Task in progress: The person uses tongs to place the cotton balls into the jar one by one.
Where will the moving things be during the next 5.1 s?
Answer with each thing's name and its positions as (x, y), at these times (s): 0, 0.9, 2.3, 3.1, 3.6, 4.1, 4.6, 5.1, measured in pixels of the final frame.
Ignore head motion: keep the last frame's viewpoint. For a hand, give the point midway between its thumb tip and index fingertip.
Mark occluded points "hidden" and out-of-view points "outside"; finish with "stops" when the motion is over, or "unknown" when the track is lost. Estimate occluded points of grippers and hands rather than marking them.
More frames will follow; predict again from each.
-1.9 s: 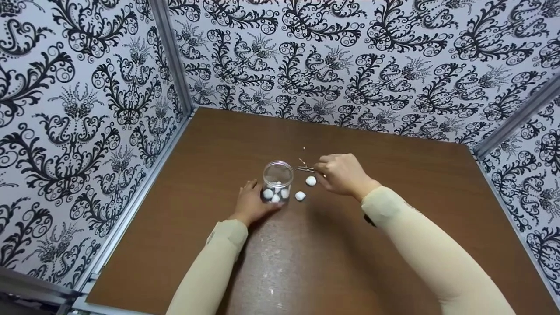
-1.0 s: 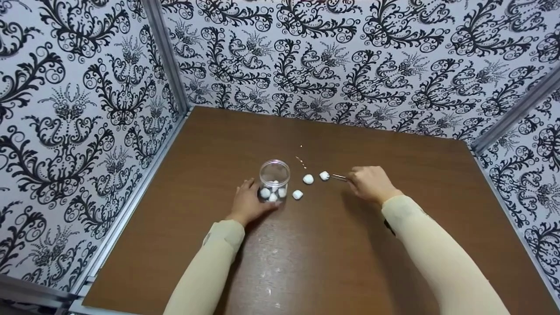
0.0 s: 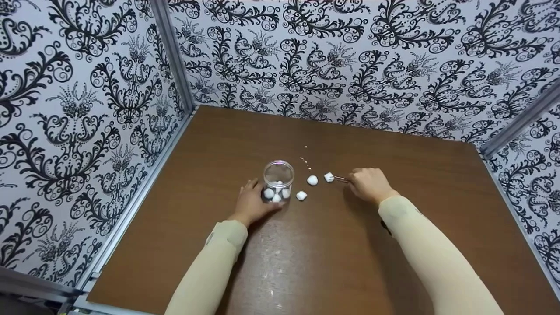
small metal tongs: (341, 179) (342, 179) (300, 173) (300, 174) (299, 174) (322, 178) (317, 194) (312, 196)
white cotton ball: (329, 177) (331, 177) (286, 171) (285, 172) (284, 194) stops
right hand: (353, 184) (356, 186) (314, 179) (312, 181) (312, 180) (331, 184) (329, 201) (324, 203)

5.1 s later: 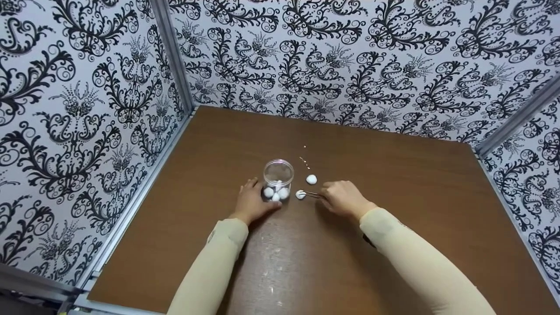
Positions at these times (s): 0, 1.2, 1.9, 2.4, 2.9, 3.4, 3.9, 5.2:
small metal tongs: (312, 194) (313, 195) (321, 192) (324, 187) (320, 171) (302, 166) (297, 171) (321, 167)
white cotton ball: (300, 194) (302, 195) (309, 192) (312, 188) (308, 170) (290, 167) (284, 171) hidden
right hand: (323, 201) (325, 201) (334, 198) (336, 194) (333, 176) (316, 172) (311, 176) (333, 174)

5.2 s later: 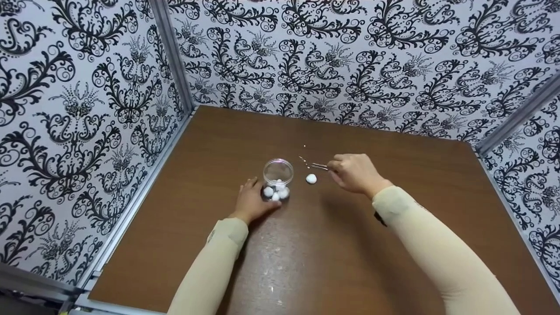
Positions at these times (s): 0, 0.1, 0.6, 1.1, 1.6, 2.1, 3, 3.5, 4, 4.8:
small metal tongs: (320, 166) (323, 169) (328, 175) (323, 178) (322, 179) (322, 179) (327, 176) (325, 171) (316, 162) (297, 169)
white cotton ball: (312, 179) (312, 179) (312, 179) (312, 179) (312, 179) (311, 179) (315, 174) (311, 170) (303, 160) (283, 168)
right hand: (333, 173) (336, 175) (339, 182) (334, 184) (333, 186) (335, 185) (341, 181) (337, 177) (329, 168) (310, 174)

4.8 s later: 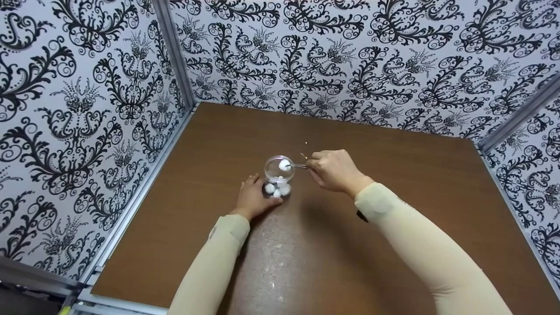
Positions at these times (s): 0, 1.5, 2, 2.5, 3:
small metal tongs: (298, 165) (319, 163) (327, 185) (321, 188) (317, 190)
right hand: (311, 171) (330, 170) (337, 192) (331, 196) (328, 198)

